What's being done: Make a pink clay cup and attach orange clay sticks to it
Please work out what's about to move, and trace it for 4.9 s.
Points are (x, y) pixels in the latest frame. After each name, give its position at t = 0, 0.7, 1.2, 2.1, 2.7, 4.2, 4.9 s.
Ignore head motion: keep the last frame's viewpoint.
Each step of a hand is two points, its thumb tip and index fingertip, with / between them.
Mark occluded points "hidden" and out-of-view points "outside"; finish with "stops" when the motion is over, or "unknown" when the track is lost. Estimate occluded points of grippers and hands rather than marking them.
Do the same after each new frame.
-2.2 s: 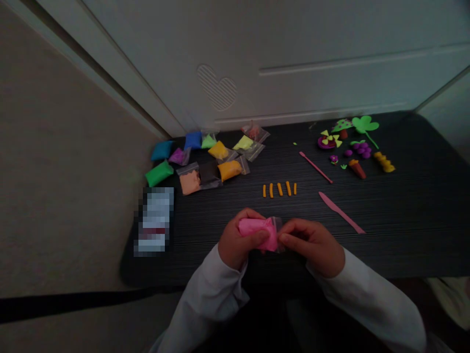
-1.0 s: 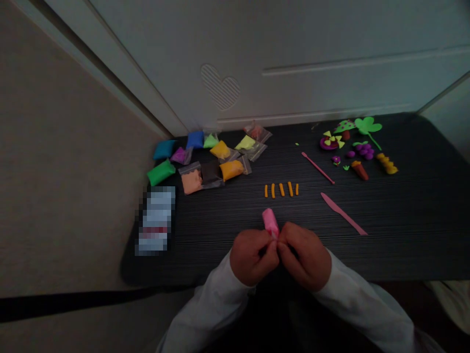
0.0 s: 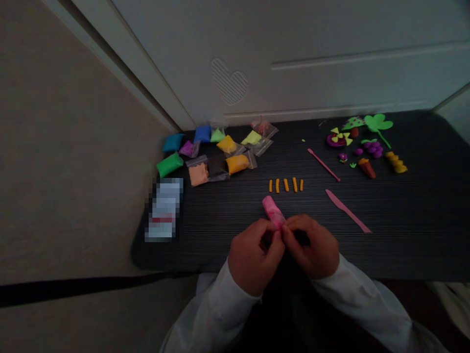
plastic bag of pink clay: (274, 214) (275, 219) (275, 228) (276, 229) (272, 230) (273, 237) (273, 232)
left hand: (280, 236)/(280, 239) (279, 245)/(279, 248) (283, 240)/(277, 211) (290, 244)/(280, 208) (288, 249)/(280, 209) (292, 258)/(287, 224) (280, 246)/(278, 220)
right hand: (285, 233)/(284, 232) (294, 235)/(296, 239) (290, 233)/(288, 233) (296, 225)/(280, 216) (293, 227)/(278, 221) (286, 239)/(281, 238) (291, 240)/(281, 220)

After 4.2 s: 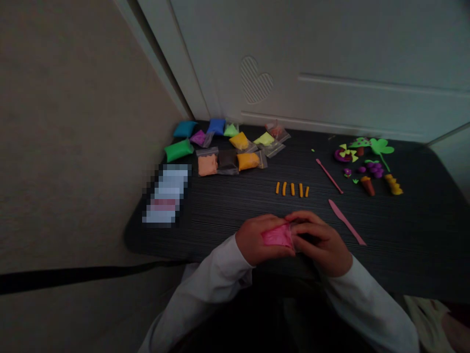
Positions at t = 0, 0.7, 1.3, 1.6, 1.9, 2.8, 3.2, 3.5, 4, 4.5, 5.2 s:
plastic bag of pink clay: (279, 236) (279, 231) (276, 235) (277, 236) (278, 232) (283, 230) (288, 229) (290, 229) (287, 232) (288, 229) (273, 232)
lump of pink clay: hidden hidden hidden hidden hidden hidden hidden (299, 229) (296, 229) (299, 229) (329, 231)
left hand: (296, 258)/(293, 226) (285, 245)/(285, 220) (282, 247)/(282, 233) (280, 245)/(280, 240) (285, 239)/(282, 238) (286, 243)/(287, 214) (290, 234)/(288, 221) (289, 233)/(286, 227) (285, 230)/(282, 234) (287, 229)/(281, 234) (280, 235)/(273, 232)
right hand: (292, 239)/(288, 238) (295, 241)/(289, 220) (290, 248)/(283, 226) (288, 245)/(282, 233) (289, 240)/(285, 235) (299, 233)/(295, 221) (295, 232)/(292, 222) (294, 237)/(290, 224) (287, 234)/(285, 226) (290, 232)/(287, 226) (332, 233)/(326, 227)

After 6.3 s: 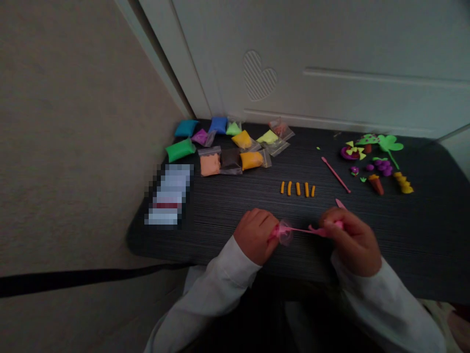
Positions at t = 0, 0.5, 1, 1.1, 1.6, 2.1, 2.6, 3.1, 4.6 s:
plastic bag of pink clay: (281, 232) (281, 232) (280, 233) (280, 229) (275, 227) (274, 226) (273, 224) (268, 223) (300, 287)
lump of pink clay: (330, 228) (311, 232) (298, 236) (310, 234) (329, 234) (333, 242) (329, 229) (304, 222) (306, 233)
left hand: (282, 234)/(277, 231) (283, 233)/(282, 228) (284, 233)/(281, 229) (282, 231)/(280, 228) (276, 228)/(276, 225) (277, 226)/(276, 224) (279, 226)/(275, 223) (275, 226)/(274, 214) (308, 305)/(308, 258)
right hand: (325, 222)/(325, 228) (296, 236)/(291, 229) (291, 236)/(283, 236) (297, 236)/(293, 238) (328, 217)/(329, 219) (345, 208)/(341, 238) (319, 228)/(313, 217) (299, 236)/(288, 221) (308, 272)/(305, 264)

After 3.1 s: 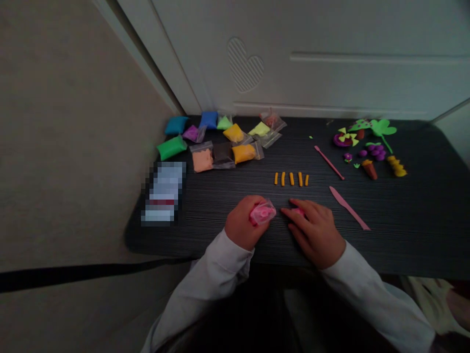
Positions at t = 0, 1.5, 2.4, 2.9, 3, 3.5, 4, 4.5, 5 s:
plastic bag of pink clay: (261, 213) (290, 269) (288, 267) (288, 267) (288, 267) (293, 271) (241, 190) (228, 181) (222, 185)
left hand: (269, 216)/(267, 205) (302, 288)/(300, 244) (306, 294)/(295, 262) (308, 284)/(295, 260) (304, 279)/(294, 260) (309, 285)/(297, 270) (244, 198)/(239, 178) (229, 191)/(220, 165) (305, 227)/(302, 205)
right hand: (293, 225)/(283, 211) (300, 257)/(298, 250) (308, 256)/(312, 266) (307, 288)/(307, 278) (307, 280)/(303, 277) (313, 269)/(311, 276) (300, 234)/(296, 210) (301, 226)/(299, 203) (297, 231)/(304, 212)

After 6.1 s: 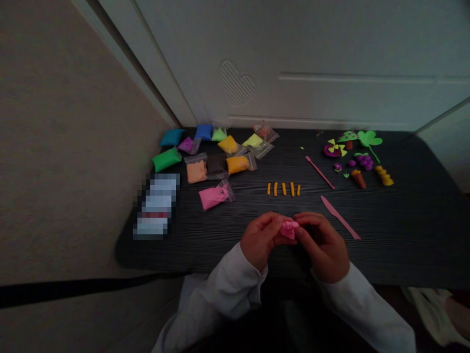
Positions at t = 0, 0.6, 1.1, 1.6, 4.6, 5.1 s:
lump of pink clay: (289, 229) (268, 232) (253, 238) (262, 242) hidden hidden
left hand: (282, 219)/(291, 223) (276, 215)/(277, 215) (246, 200)/(258, 218) (259, 208)/(268, 199) unknown
right hand: (299, 231)/(297, 224) (302, 226)/(300, 216) (314, 220)/(307, 211) (320, 232)/(316, 212) unknown

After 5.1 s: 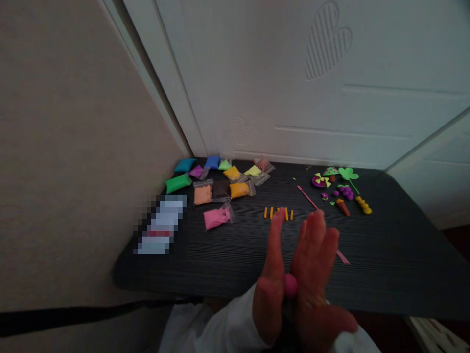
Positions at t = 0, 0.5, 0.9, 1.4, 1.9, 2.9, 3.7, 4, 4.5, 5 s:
lump of pink clay: hidden (281, 272) (265, 264) (265, 280) (278, 256) stops

